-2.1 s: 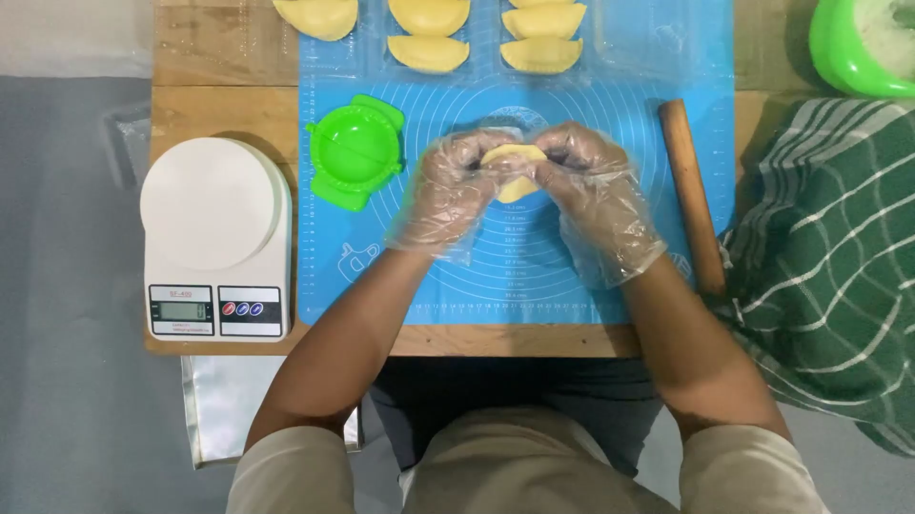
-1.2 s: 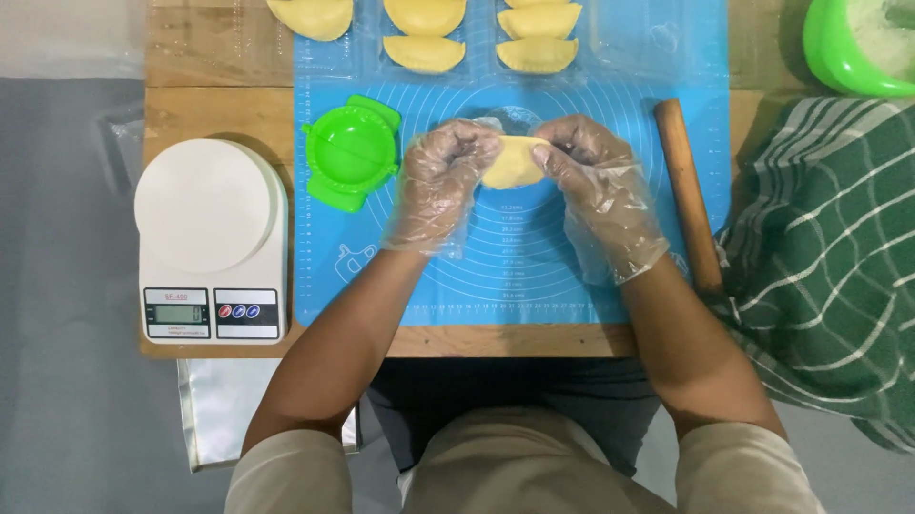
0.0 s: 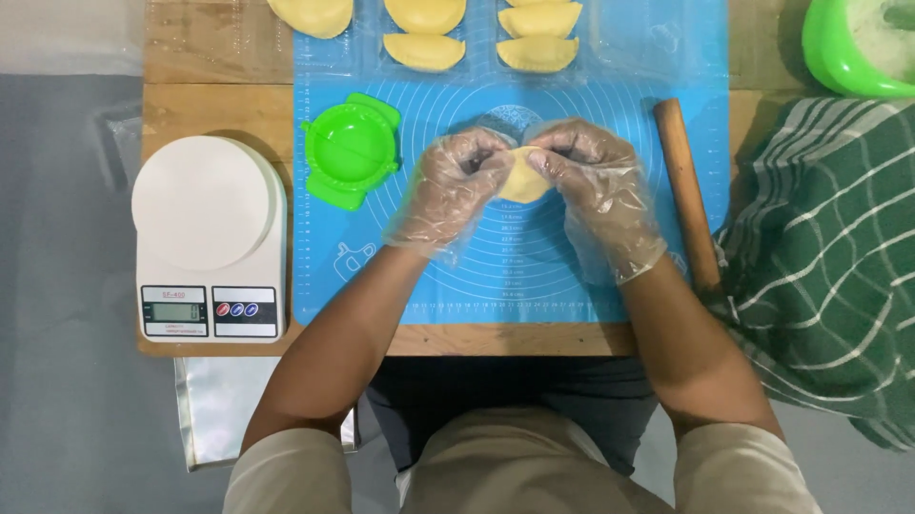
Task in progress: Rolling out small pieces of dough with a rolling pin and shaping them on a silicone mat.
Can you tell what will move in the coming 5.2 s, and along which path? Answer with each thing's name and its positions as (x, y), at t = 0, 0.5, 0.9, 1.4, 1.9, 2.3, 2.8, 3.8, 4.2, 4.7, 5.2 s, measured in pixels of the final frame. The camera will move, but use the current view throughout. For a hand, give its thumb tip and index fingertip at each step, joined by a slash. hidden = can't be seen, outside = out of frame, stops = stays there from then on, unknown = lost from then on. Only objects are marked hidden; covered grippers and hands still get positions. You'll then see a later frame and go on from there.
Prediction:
flat yellow dough piece: (523, 174) (517, 162) (514, 165) (509, 151) (520, 149) (526, 157) (521, 163) (513, 156) (514, 153) (514, 168) (510, 152)
left hand: (510, 156)/(515, 152) (518, 161)/(515, 133) (517, 149)/(519, 131) (511, 145)/(503, 129) (527, 165)/(518, 129) (545, 174)/(534, 151) (524, 151)/(525, 139) (534, 160)/(515, 114) (515, 145)/(506, 126) (535, 164)/(530, 154) (508, 137)/(503, 130)
right hand: (524, 148)/(524, 143) (524, 157)/(532, 146) (532, 150)/(532, 144) (523, 146)/(530, 133) (524, 144)/(532, 140) (531, 142)/(537, 138) (524, 148)/(524, 140) (534, 143)/(533, 136) (527, 153)/(533, 132) (527, 147)/(532, 149) (504, 156)/(519, 139)

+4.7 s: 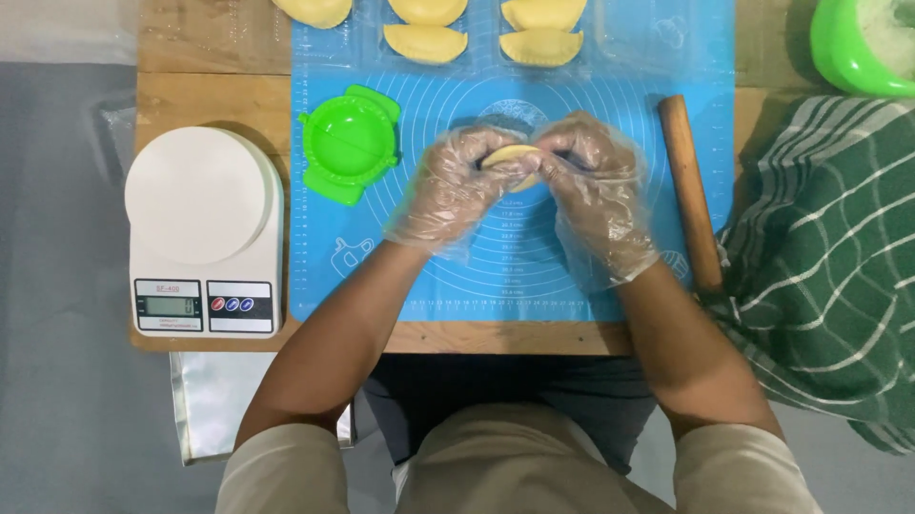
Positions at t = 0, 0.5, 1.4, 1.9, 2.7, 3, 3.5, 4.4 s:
left hand: (536, 160)/(531, 150) (509, 132)/(503, 125) (511, 142)/(497, 117) (515, 148)/(521, 135) (524, 151)/(517, 139) (526, 164)/(516, 141) (522, 148)/(510, 111) (526, 165)/(524, 155)
right hand: (528, 143)/(533, 144) (504, 151)/(519, 134) (523, 144)/(528, 141) (530, 146)/(535, 128) (533, 134)/(530, 127) (534, 142)/(537, 135) (523, 145)/(531, 131) (534, 137)/(534, 142)

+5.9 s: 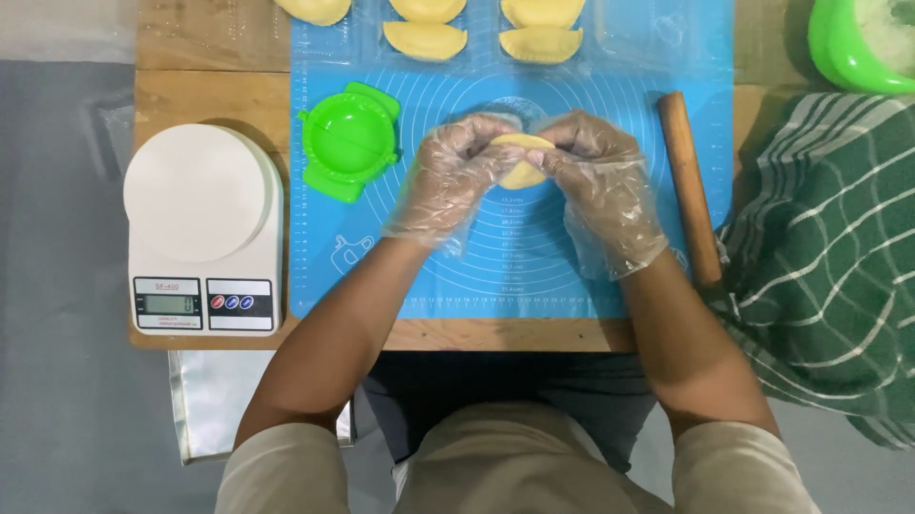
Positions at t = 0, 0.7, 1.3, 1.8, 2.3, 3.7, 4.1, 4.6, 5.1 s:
flat yellow dough piece: (522, 160) (521, 150) (527, 170) (516, 155) (514, 166) (524, 154) (514, 139) (522, 148) (512, 136)
left hand: (528, 148)/(522, 133) (519, 149)/(509, 135) (539, 165)/(535, 153) (520, 144)/(511, 129) (521, 143)/(517, 137) (523, 163)/(520, 143) (513, 137)/(500, 115) (515, 142)/(514, 136) (490, 122)/(486, 110)

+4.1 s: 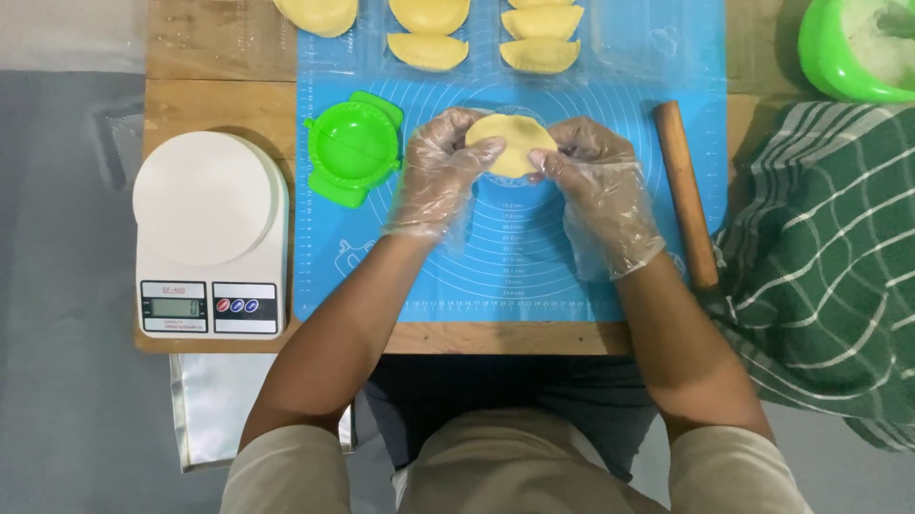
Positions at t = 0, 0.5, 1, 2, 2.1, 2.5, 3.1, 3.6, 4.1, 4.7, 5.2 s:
flat yellow dough piece: (512, 144) (519, 154) (509, 143) (524, 178) (520, 192) hidden hidden hidden (519, 195) stops
wooden rolling pin: (689, 200) (689, 200) (689, 200) (689, 200) (689, 200) (699, 196) (699, 198) (688, 199) (591, 203) (547, 192) (552, 227)
left hand: (511, 143)/(498, 122) (513, 147)/(512, 141) (489, 129)/(485, 117) (520, 173)/(512, 153) (514, 184)/(501, 176) (600, 164)/(579, 131) (602, 195)/(620, 121) (593, 202)/(612, 131) (506, 209)/(508, 142) (494, 203)/(491, 141) (477, 225)/(492, 212)
right hand: (523, 152)/(533, 149) (522, 138)/(520, 151) (518, 160)/(531, 148) (537, 171)/(537, 147) (540, 185)/(537, 161) (660, 186)/(693, 164) (691, 221)/(730, 174) (686, 210)/(712, 177) (584, 193)/(550, 159) (565, 208)/(599, 142) (618, 250)/(594, 209)

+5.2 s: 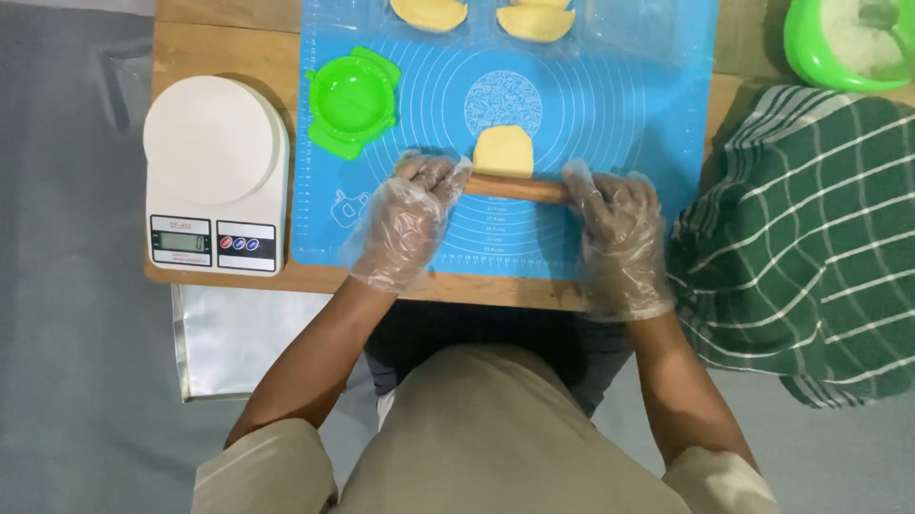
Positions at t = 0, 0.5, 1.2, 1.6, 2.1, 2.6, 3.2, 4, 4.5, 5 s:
wooden rolling pin: (529, 190) (518, 142) (515, 180) (522, 210) (523, 146) (523, 205) (515, 148) (514, 203) (526, 149) (518, 202)
left hand: (460, 184)/(474, 172) (488, 120)/(481, 57) (454, 194)/(460, 151) (453, 197)/(467, 177) (489, 130)/(476, 78) (462, 205)/(461, 164) (470, 131)/(456, 103) (442, 203)/(450, 178) (475, 128)/(473, 93) (438, 187)/(439, 150)
right hand: (586, 214)/(565, 174) (560, 128)/(575, 83) (570, 205)/(551, 152) (581, 223)/(553, 192) (571, 131)/(583, 80) (578, 219)/(576, 199) (560, 124)/(578, 78) (565, 206)/(557, 182) (576, 135)/(590, 85) (566, 216)/(567, 189)

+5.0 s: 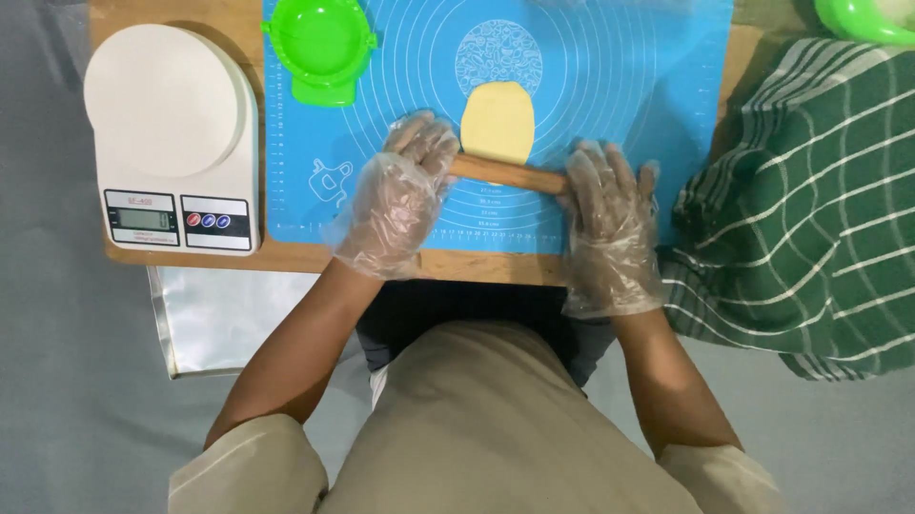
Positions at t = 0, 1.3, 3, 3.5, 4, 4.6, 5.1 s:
wooden rolling pin: (518, 176) (497, 155) (515, 87) (515, 71) (503, 83) (492, 156) (485, 133)
left hand: (428, 158)/(429, 116) (419, 169)/(431, 134) (465, 43)/(439, 34) (481, 57)/(448, 51) (448, 84)/(451, 53) (441, 165)/(428, 154) (436, 153)/(430, 109)
right hand: (569, 191)/(571, 160) (534, 164)/(540, 137) (586, 45)/(616, 3) (601, 11)/outside (566, 83)/(595, 27) (553, 185)/(558, 139) (558, 135)/(554, 100)

